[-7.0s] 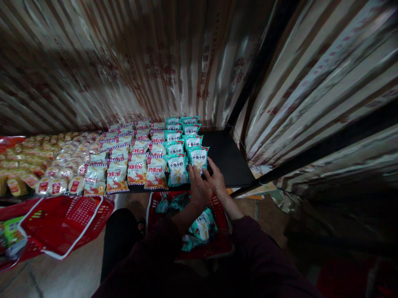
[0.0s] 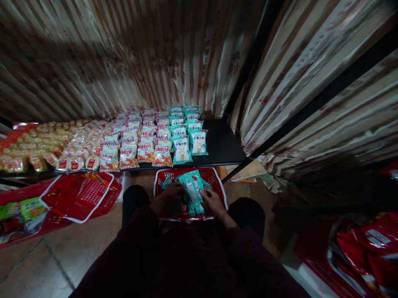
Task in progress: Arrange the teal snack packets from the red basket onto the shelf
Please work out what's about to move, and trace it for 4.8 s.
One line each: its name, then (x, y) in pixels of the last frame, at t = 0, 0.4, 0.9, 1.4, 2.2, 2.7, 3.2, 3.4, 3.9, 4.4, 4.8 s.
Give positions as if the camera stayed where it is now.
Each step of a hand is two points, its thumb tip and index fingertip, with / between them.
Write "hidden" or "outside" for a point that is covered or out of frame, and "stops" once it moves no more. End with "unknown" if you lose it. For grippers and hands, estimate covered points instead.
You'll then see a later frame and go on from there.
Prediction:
teal snack packet: (192, 186) (193, 187) (197, 186) (196, 188) (198, 188) (202, 183) (202, 183) (202, 183) (202, 181) (206, 179) (213, 176)
left hand: (186, 188)/(184, 190) (186, 186)/(183, 188) (189, 183)/(188, 185) (192, 187)/(190, 188) (198, 187)/(193, 189) (197, 189)/(197, 185) (200, 189)/(194, 185) (201, 190)/(196, 188) (200, 186)/(194, 187) (203, 183)/(199, 185) (209, 181)/(206, 181)
right hand: (200, 191)/(203, 197) (201, 192)/(200, 193) (206, 186)/(207, 192) (204, 188)/(205, 181) (193, 195)/(197, 180) (204, 188)/(202, 181) (206, 185)/(204, 182) (206, 185)/(204, 182) (207, 185)/(205, 181) (211, 186)/(210, 178) (217, 186)/(216, 177)

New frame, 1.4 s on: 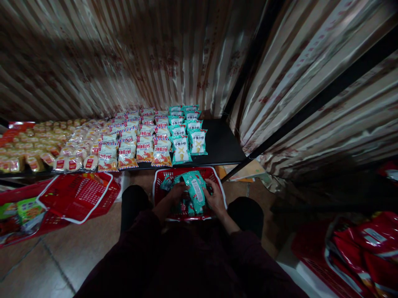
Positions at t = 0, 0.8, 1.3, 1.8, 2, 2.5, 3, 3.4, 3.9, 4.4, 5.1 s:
teal snack packet: (195, 188) (197, 188) (201, 183) (201, 183) (201, 183) (201, 181) (206, 178) (213, 176) (219, 167) (222, 156) (222, 148)
left hand: (191, 187)/(190, 187) (197, 187)/(192, 189) (197, 189)/(196, 185) (199, 189)/(193, 184) (200, 190)/(195, 188) (200, 186)/(194, 187) (202, 182)/(199, 184) (208, 181)/(205, 181) (215, 175)/(213, 172) (212, 164)/(212, 162) (212, 157)/(211, 152)
right hand: (204, 188)/(204, 181) (193, 195)/(196, 180) (203, 188)/(202, 181) (205, 185)/(203, 182) (206, 185)/(203, 182) (206, 185)/(205, 180) (210, 186)/(209, 178) (216, 186)/(215, 177) (224, 176)/(222, 169) (230, 163)/(227, 159) (229, 153)/(228, 151)

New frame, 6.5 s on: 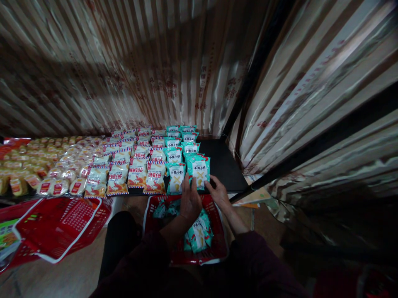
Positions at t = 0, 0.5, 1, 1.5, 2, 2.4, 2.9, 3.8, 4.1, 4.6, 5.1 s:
left hand: (194, 193)/(196, 179) (194, 194)/(196, 179) (184, 193)/(183, 180) (179, 189)/(180, 178) (173, 185)/(177, 174) (178, 184)/(177, 171) (180, 183)/(177, 170) (186, 188)/(184, 175) (187, 188)/(187, 176) (179, 187)/(182, 174) (187, 188)/(190, 177)
right hand: (205, 181)/(205, 176) (198, 178)/(207, 164) (195, 174)/(207, 162) (194, 174)/(206, 161) (192, 173)/(203, 160) (189, 173)/(203, 160) (189, 172)/(200, 160) (190, 174)/(202, 161) (194, 175)/(205, 162) (194, 173)/(202, 161) (193, 172)/(200, 161)

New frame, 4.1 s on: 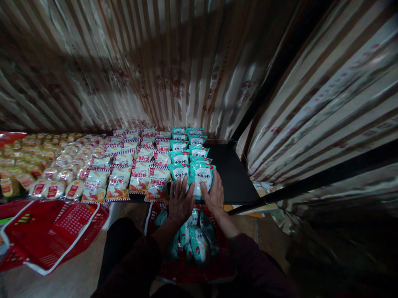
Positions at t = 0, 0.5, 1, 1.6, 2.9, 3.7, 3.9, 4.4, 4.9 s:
left hand: (194, 197)/(194, 184) (185, 196)/(189, 182) (194, 197)/(197, 185) (197, 200)/(198, 187) (198, 196)/(199, 182) stops
right hand: (202, 183)/(214, 170) (202, 181)/(211, 168) (201, 180)/(208, 168) (201, 184)/(212, 170) (204, 179)/(209, 166) (189, 161)/(191, 151) (189, 161)/(191, 152) (202, 164)/(207, 152) (206, 175)/(211, 164)

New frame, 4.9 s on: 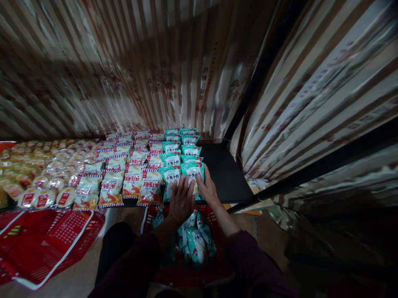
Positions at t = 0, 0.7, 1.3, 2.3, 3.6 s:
left hand: (193, 197)/(194, 183) (184, 196)/(183, 183) (188, 201)/(188, 188) (187, 197)/(192, 186) (192, 204)/(192, 190)
right hand: (199, 175)/(205, 164) (195, 175)/(207, 166) (197, 179)/(209, 169) (202, 176)/(207, 168) (200, 182)/(207, 174)

